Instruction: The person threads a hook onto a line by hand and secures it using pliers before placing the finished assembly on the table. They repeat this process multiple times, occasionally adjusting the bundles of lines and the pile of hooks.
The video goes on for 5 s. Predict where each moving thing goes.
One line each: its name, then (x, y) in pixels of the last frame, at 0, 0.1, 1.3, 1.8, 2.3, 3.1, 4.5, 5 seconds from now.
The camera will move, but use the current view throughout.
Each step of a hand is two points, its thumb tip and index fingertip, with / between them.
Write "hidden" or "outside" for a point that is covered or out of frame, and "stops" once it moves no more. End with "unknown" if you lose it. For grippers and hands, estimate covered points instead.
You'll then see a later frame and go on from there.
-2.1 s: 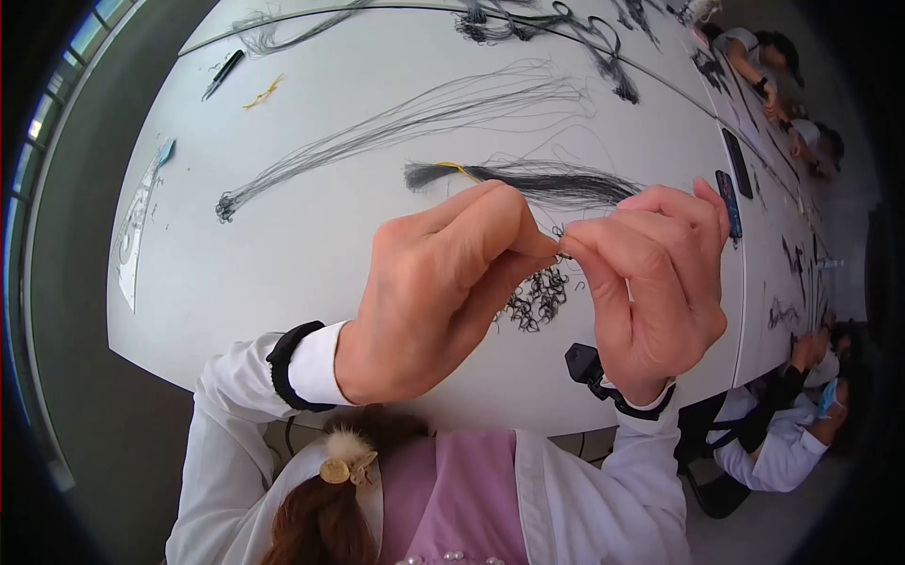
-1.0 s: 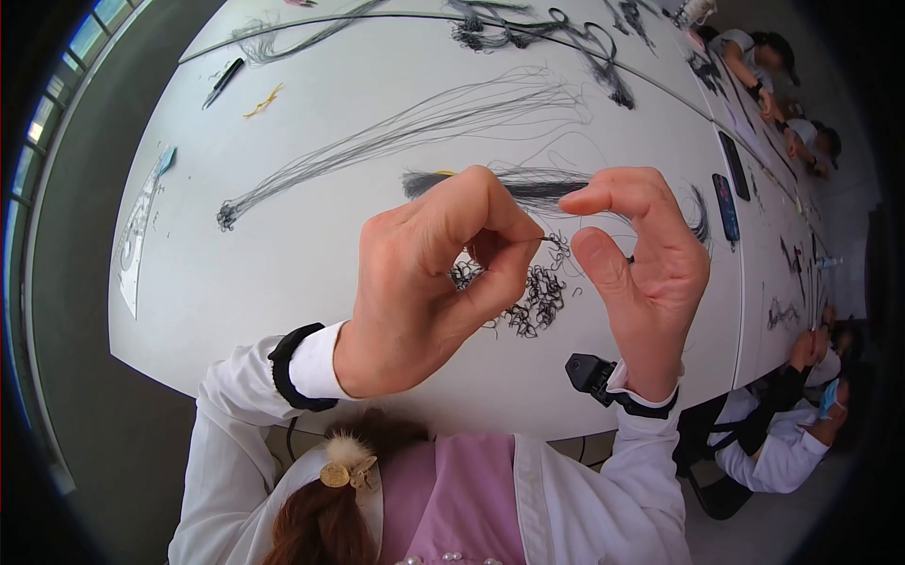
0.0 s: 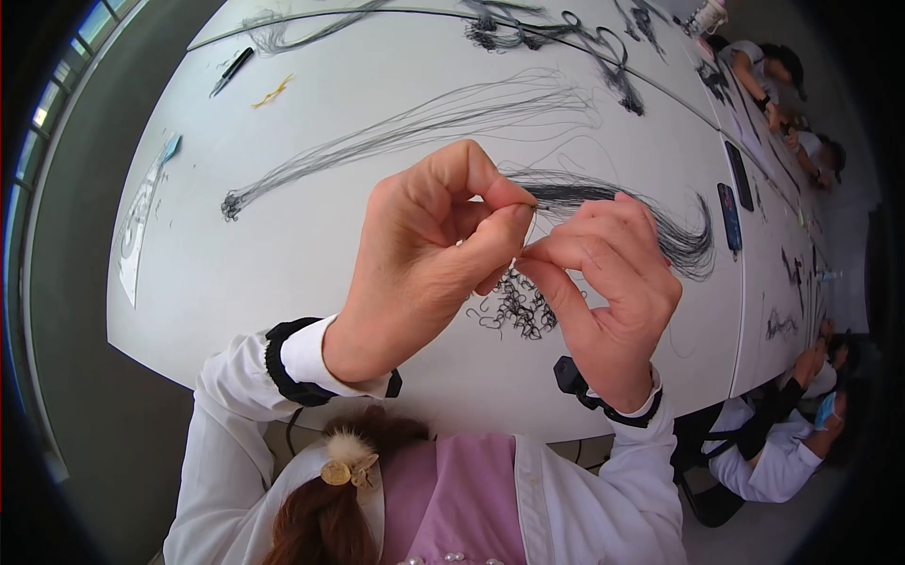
fishing hook with tied line: (536, 209) (536, 210) (562, 268) (562, 246) (550, 244) (463, 71) (605, 229) (609, 235)
left hand: (522, 208)/(513, 217) (516, 210)/(514, 216) (526, 270)/(531, 275) (527, 257)/(535, 254) (512, 253)/(521, 249) (449, 67)/(451, 81) (576, 222)/(577, 218) (595, 247)/(582, 232)
right hand: (532, 262)/(543, 258) (540, 259)/(547, 265) (577, 246)/(587, 246) (553, 252)/(567, 247) (531, 300)/(548, 290) (475, 340)/(481, 336) (613, 239)/(622, 234) (616, 239)/(627, 242)

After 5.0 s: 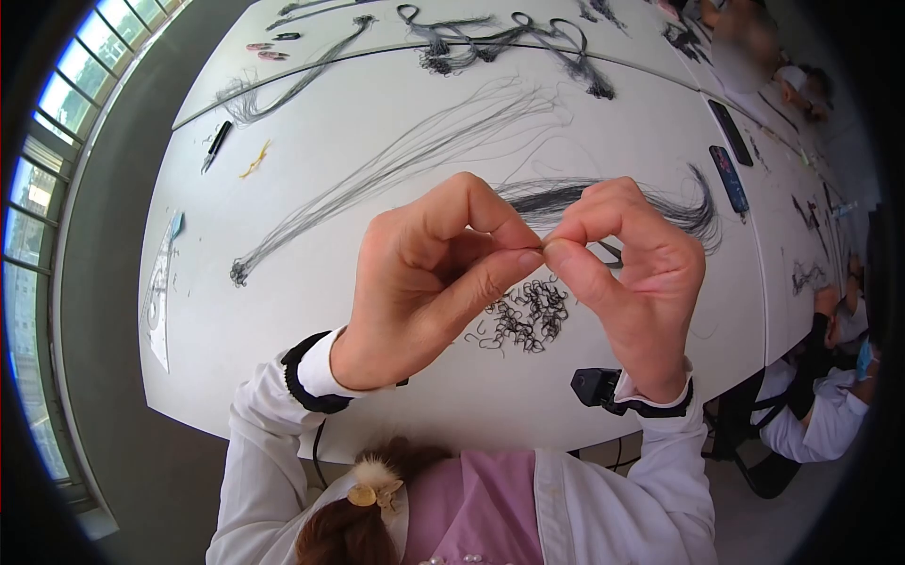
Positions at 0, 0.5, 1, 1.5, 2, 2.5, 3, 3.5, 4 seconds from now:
fishing hook with tied line: (543, 250) (543, 252) (535, 250) (528, 245) (527, 231) (526, 228) (524, 227) (534, 242) (534, 245)
red-handled pliers: (614, 258) (614, 258) (614, 258) (614, 258) (632, 269) (617, 272) (596, 262) (596, 269) (601, 278)
left hand: (529, 266)/(510, 255) (529, 270)/(512, 251) (512, 255)/(502, 249) (513, 244)/(511, 243) (513, 233)/(507, 233) (511, 232)/(503, 223) (516, 233)/(499, 225) (523, 245)/(508, 236) (515, 252)/(511, 239)
right hand: (557, 251)/(566, 252) (551, 254)/(565, 252) (541, 260)/(553, 249) (637, 313)/(651, 265) (647, 302)/(656, 258) (624, 318)/(633, 255) (611, 302)/(622, 244) (610, 308)/(616, 255) (614, 323)/(623, 266)

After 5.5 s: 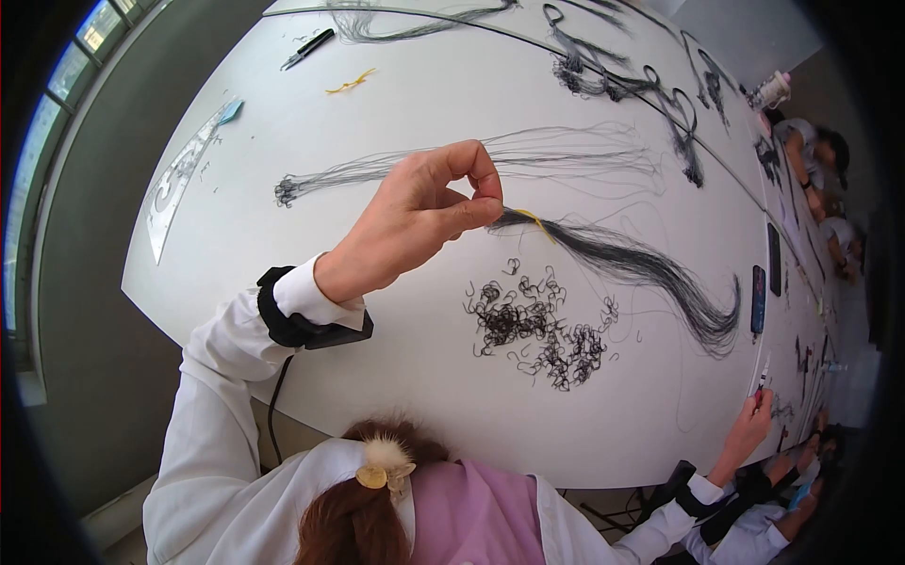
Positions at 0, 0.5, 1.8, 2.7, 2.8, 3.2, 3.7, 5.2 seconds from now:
fishing hook with tied line: (503, 209) (485, 221) (598, 340) (592, 321) stops
left hand: (499, 213)/(480, 210) (497, 226)/(479, 224) (575, 341)/(573, 329) (564, 323)/(560, 312) (569, 322)/(560, 311) (570, 317)/(560, 306) (578, 322)/(567, 308) (575, 324)/(565, 312)
right hand: (753, 401)/(758, 396) (750, 410)/(753, 410) (603, 392)/(633, 322) (608, 325)/(612, 325) (608, 324)/(610, 324) (608, 321)/(607, 317) (594, 332)/(613, 307) (601, 321)/(601, 316)

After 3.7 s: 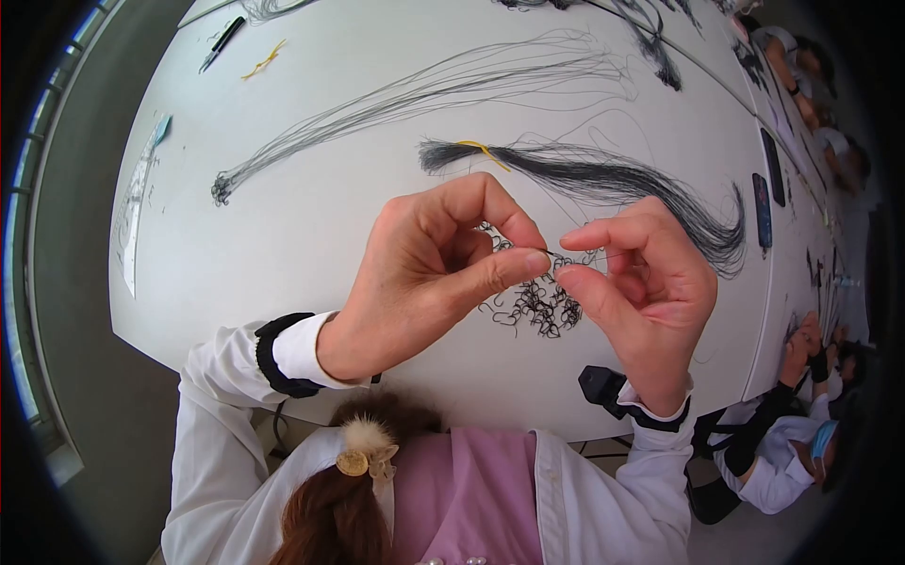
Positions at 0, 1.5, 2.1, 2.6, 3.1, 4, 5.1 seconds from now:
fishing hook with tied line: (553, 254) (550, 259) (546, 260) (548, 263) (555, 266) (563, 270) (531, 293)
left hand: (533, 267)/(517, 251) (529, 271)/(512, 258) (534, 260)/(508, 252) (534, 264)/(509, 254) (533, 284)/(518, 262) (539, 278)/(535, 235) (496, 317)/(490, 315)
right hand: (560, 276)/(577, 243) (566, 261)/(565, 256) (562, 284)/(563, 280) (569, 286)/(569, 280) (561, 289)/(571, 260) (576, 271)/(581, 268) (545, 323)/(545, 314)

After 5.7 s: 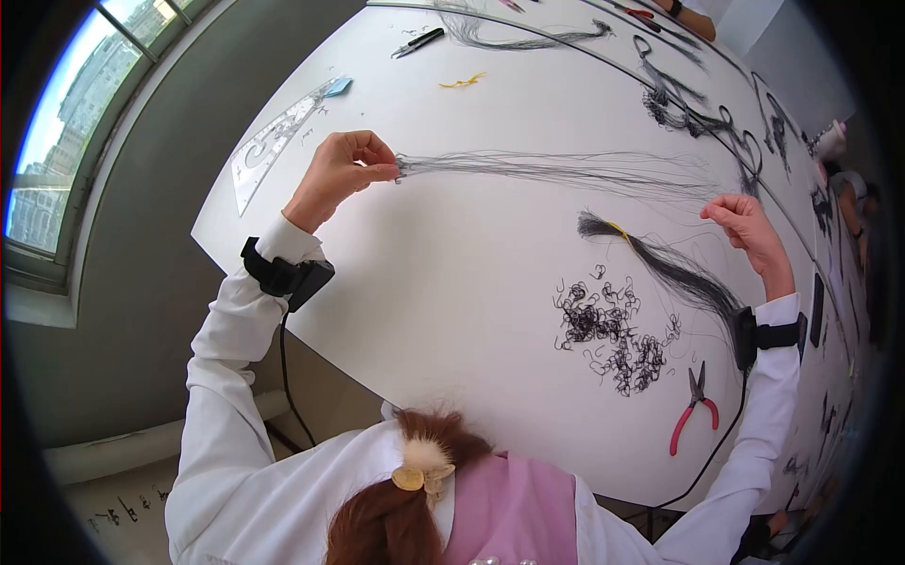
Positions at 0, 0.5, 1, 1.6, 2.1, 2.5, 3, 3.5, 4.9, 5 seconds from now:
single thin fishing line: hidden hidden hidden hidden hidden (656, 236) (695, 313) (694, 323) (713, 314) (722, 309)
small black fishing hook: hidden hidden hidden hidden hidden hidden hidden (638, 345) (696, 308) (714, 298)
left hand: (399, 170)/(389, 167) (393, 161)/(383, 163) (576, 198)/(574, 200) (629, 230)/(627, 226) (622, 219)/(619, 216) (647, 225)/(641, 221) (679, 306)/(672, 301) (631, 342)/(635, 333) (694, 312)/(686, 312) (708, 300)/(702, 298)
right hand: (710, 208)/(707, 217) (736, 235)/(732, 224) (705, 348)/(703, 337) (666, 283)/(670, 278) (661, 265)/(665, 258) (659, 250)/(668, 244) (700, 321)/(700, 304) (697, 322)/(695, 326) (721, 315)/(716, 309) (732, 314)/(722, 307)

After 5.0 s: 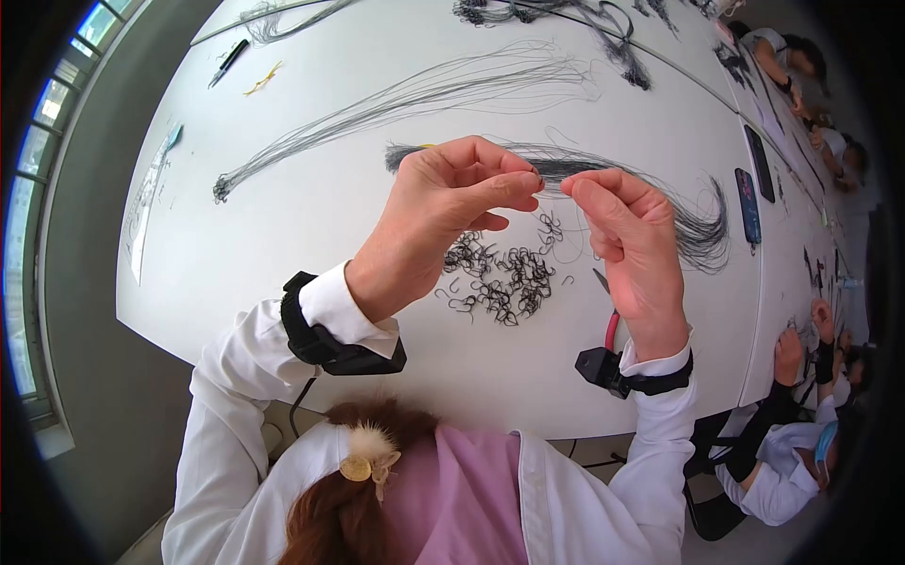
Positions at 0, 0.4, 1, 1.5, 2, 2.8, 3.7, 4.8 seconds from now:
single thin fishing line: (561, 185) (569, 172) (557, 174) (546, 196) (553, 214) (564, 192) (555, 206) (535, 155)
small black fishing hook: (539, 175) (562, 161) (554, 164) (546, 205) (554, 220) (563, 202) (554, 210) (509, 150)
left hand: (528, 181)/(523, 182) (542, 167)/(544, 163) (544, 168)/(544, 169) (545, 204)/(532, 214) (543, 231)/(531, 239) (551, 184)/(550, 202) (554, 202)/(538, 216) (502, 136)/(492, 157)
right hand: (579, 187)/(562, 183) (584, 180)/(562, 177) (567, 185)/(548, 183) (555, 211)/(560, 175) (567, 218)/(571, 203) (577, 203)/(585, 192) (559, 210)/(571, 184) (643, 134)/(612, 114)

